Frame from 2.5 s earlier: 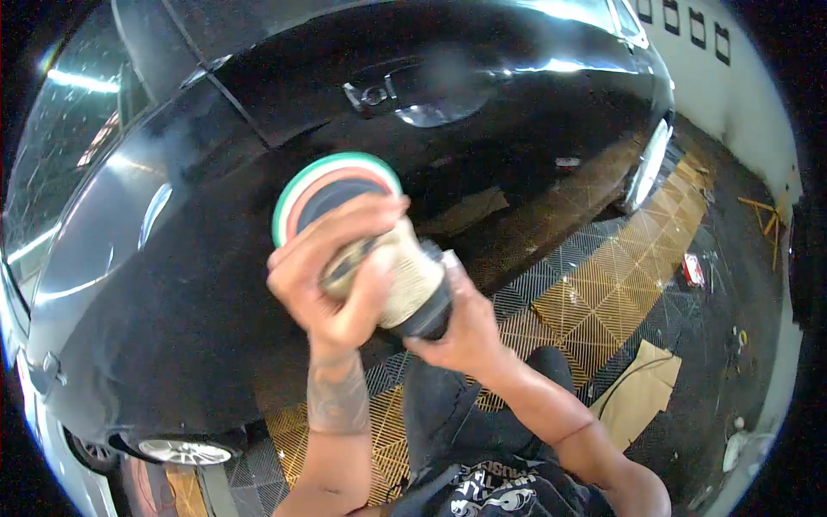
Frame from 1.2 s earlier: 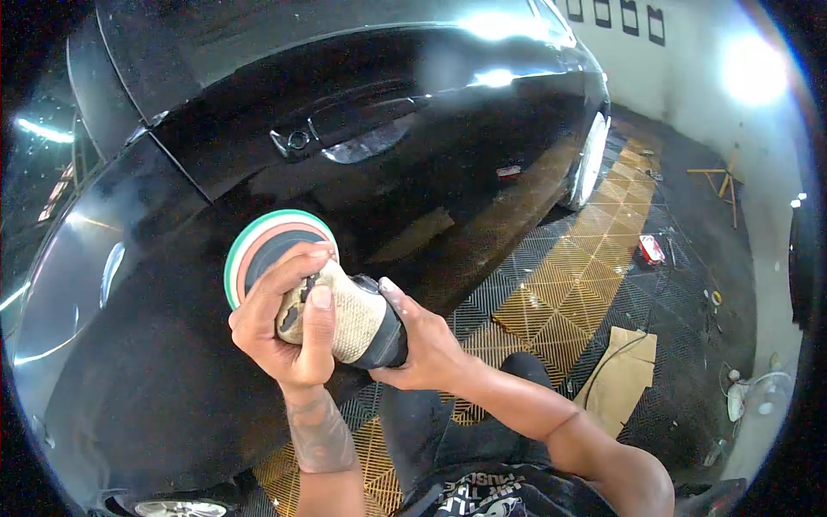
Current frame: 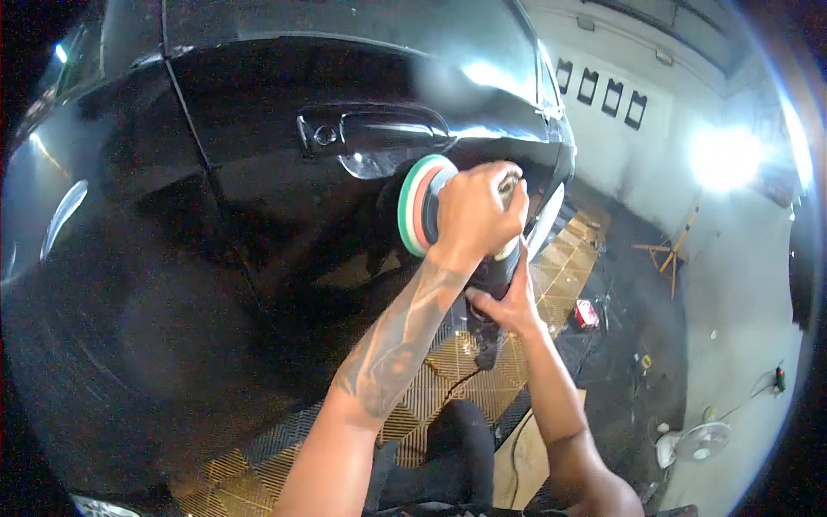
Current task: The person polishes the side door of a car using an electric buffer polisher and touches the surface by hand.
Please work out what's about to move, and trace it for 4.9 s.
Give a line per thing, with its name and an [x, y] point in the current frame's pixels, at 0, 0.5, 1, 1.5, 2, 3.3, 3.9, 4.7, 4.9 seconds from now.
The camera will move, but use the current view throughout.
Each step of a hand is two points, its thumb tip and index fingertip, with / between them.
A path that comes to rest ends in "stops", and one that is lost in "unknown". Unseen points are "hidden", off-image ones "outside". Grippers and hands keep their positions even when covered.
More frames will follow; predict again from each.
electric buffer polisher with green pad: [481, 235] [499, 211] [447, 258] [475, 234] [482, 232] [368, 318] [375, 339] [407, 375] [505, 382]
left hand: [521, 185]/[515, 174] [541, 165]/[535, 160] [493, 232]/[487, 215] [521, 194]/[516, 184] [524, 203]/[520, 195] [416, 309]/[416, 281] [412, 327]/[416, 304] [508, 354]/[498, 323] [562, 417]/[567, 380]
right hand: [470, 292]/[513, 232] [487, 261]/[528, 211] [428, 326]/[476, 269] [456, 288]/[507, 237] [457, 290]/[504, 245] [369, 380]/[417, 308] [379, 393]/[406, 321] [420, 464]/[416, 413] [434, 465]/[430, 422]

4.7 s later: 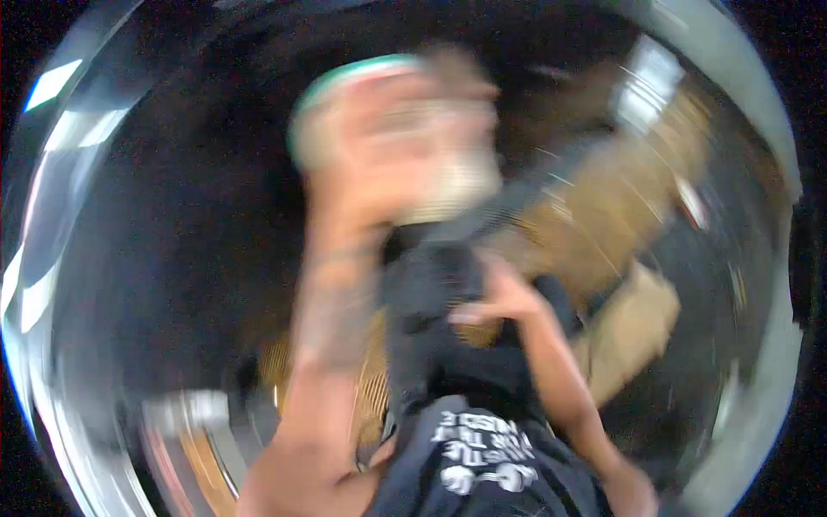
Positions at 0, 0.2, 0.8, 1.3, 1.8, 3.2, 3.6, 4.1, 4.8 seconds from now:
electric buffer polisher with green pad: [420, 187] [546, 207] [599, 219] [561, 273] [549, 279] [580, 323] [583, 326] [576, 333] [555, 314]
left hand: [495, 127]/[487, 91] [592, 252]/[602, 185] [354, 449]/[370, 435] [381, 321]/[385, 315] [351, 45]/[342, 27] [510, 251]/[502, 248] outside [407, 208]/[418, 101] [301, 194]/[295, 121]
right hand: [458, 315]/[467, 254] [482, 323]/[489, 270] [557, 279]/[562, 248] [566, 332]/[572, 298] [576, 335]/[575, 290] [550, 385]/[576, 354] [547, 389]/[577, 361] [545, 393]/[574, 361] [554, 376]/[568, 339]

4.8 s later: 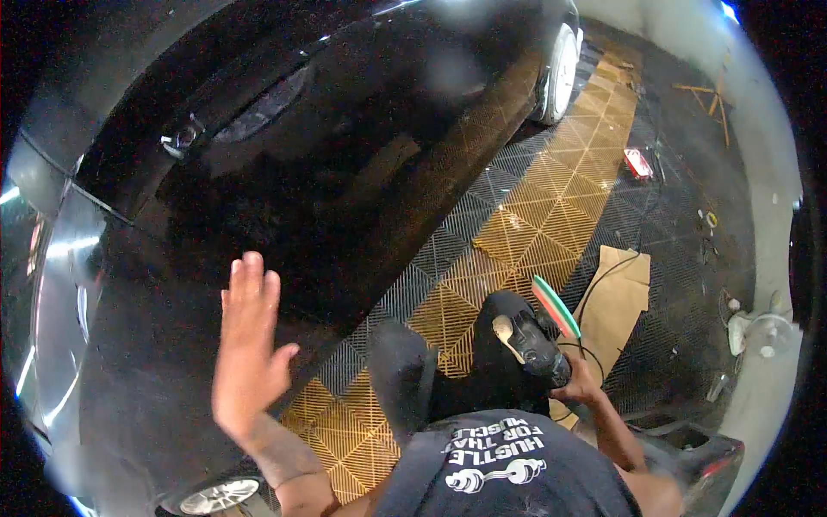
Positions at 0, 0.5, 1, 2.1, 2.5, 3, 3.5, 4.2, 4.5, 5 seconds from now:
electric buffer polisher with green pad: [535, 341] [511, 301] [433, 335] [448, 187] [346, 282] [429, 217] [279, 295] [340, 215] [235, 270] [449, 143]
left hand: [299, 369]/[268, 305] [335, 477]/[324, 388] [481, 368]/[435, 310] [460, 240]/[433, 220] [399, 315]/[369, 286] [443, 271]/[418, 243] [354, 324]/[314, 285] [338, 224]/[287, 172] [181, 264]/[147, 222] [484, 88]/[474, 63]
right hand: [549, 395]/[553, 358] [540, 367]/[526, 319] [477, 363]/[475, 303] [422, 297]/[425, 266] [387, 332]/[386, 310] [406, 318]/[409, 286] [371, 336]/[365, 311] [379, 328]/[380, 300] [367, 333]/[361, 305] [442, 266]/[439, 252]

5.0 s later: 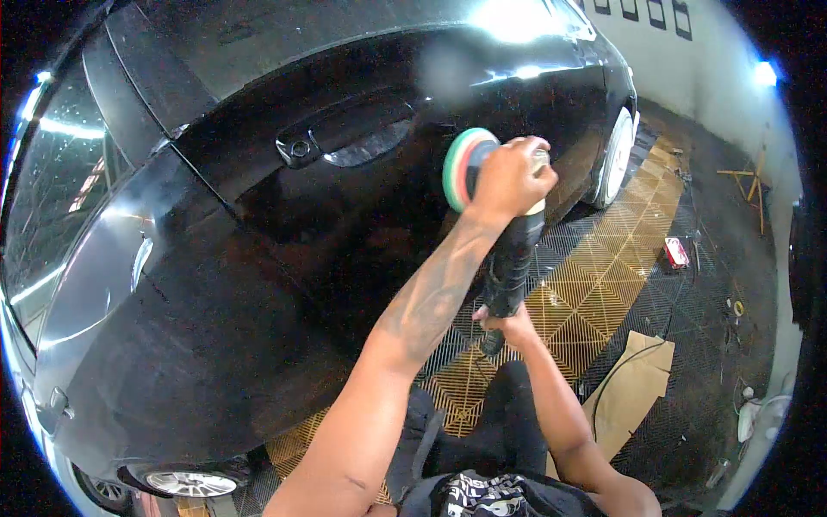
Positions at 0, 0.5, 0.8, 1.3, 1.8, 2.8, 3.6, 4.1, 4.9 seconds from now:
electric buffer polisher with green pad: [512, 213] [465, 214] [342, 271] [464, 229] [313, 289] [340, 212] [470, 158] [258, 177] [484, 65]
left hand: [548, 170]/[543, 146] [499, 158]/[490, 138] [327, 237]/[320, 209] [488, 186]/[484, 164] [282, 271]/[275, 242] [279, 132]/[287, 107] [510, 85]/[503, 74] [182, 71]/[200, 57] outside
right hand: [484, 322]/[484, 309] [461, 322]/[464, 315] [409, 358]/[413, 342] [461, 328]/[464, 316] [403, 354]/[406, 331] [420, 335]/[426, 317] [444, 301]/[448, 285] [405, 328]/[414, 227] [528, 204]/[551, 146]

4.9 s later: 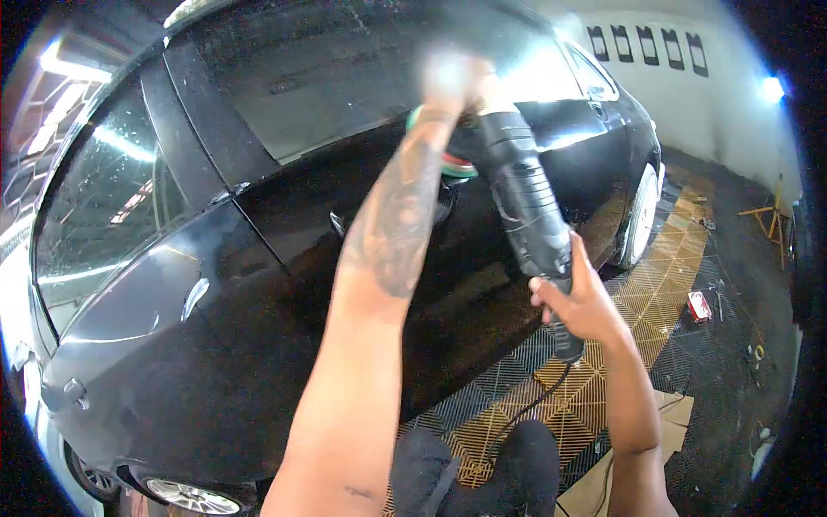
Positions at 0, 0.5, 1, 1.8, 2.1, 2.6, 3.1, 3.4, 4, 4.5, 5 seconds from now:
electric buffer polisher with green pad: [507, 153] [305, 235] [345, 213] [408, 195] [352, 253] [536, 189] [613, 137] [590, 165] [568, 171] [634, 146] [629, 147]
left hand: [476, 77]/[475, 69] [245, 131]/[259, 120] [314, 137]/[313, 115] [415, 198]/[435, 204] [332, 261]/[373, 245] [565, 175]/[563, 182] [624, 167]/[624, 188] [607, 165]/[612, 187] [602, 162]/[599, 172] [646, 157]/[648, 170] [649, 150]/[653, 160]
right hand: [537, 283]/[561, 228] [413, 380]/[422, 273] [469, 344]/[478, 286] [385, 368]/[422, 345] [375, 430]/[415, 414] [551, 313]/[566, 318] [607, 182]/[610, 185] [582, 251]/[587, 252] [592, 268]/[602, 276] [636, 188]/[638, 192] [647, 191]/[648, 199]

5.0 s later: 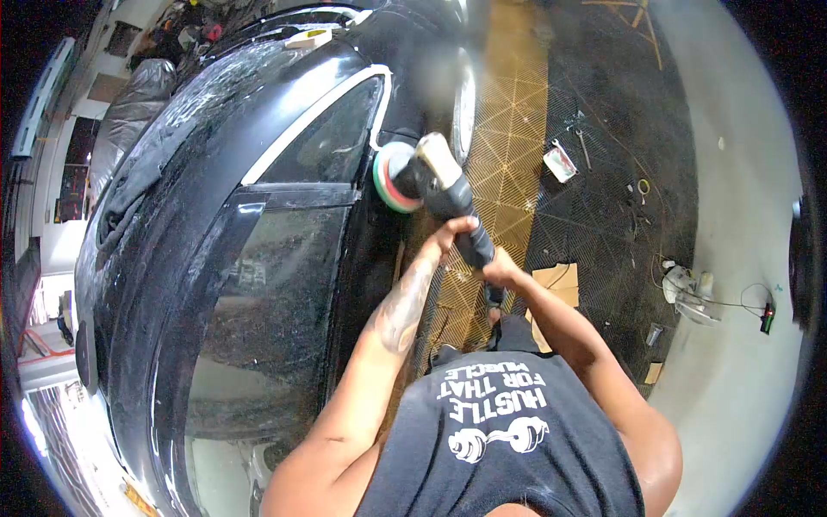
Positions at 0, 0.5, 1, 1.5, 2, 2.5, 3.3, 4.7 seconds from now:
electric buffer polisher with green pad: [437, 184] [408, 279] [453, 163] [409, 296] [393, 387] [428, 288] [389, 428] [371, 481]
left hand: [471, 221]/[478, 232] [455, 304]/[464, 300] [474, 210]/[479, 218] [445, 343]/[448, 330] [434, 419]/[433, 402] [453, 326]/[457, 318] [415, 472]/[408, 447] [396, 506]/[380, 488]
right hand: [474, 273]/[478, 263] [468, 331]/[467, 318] [463, 257]/[463, 247] [449, 360]/[452, 347] [451, 416]/[447, 402] [445, 373]/[445, 363] [440, 452]/[435, 440] [427, 464]/[422, 453]

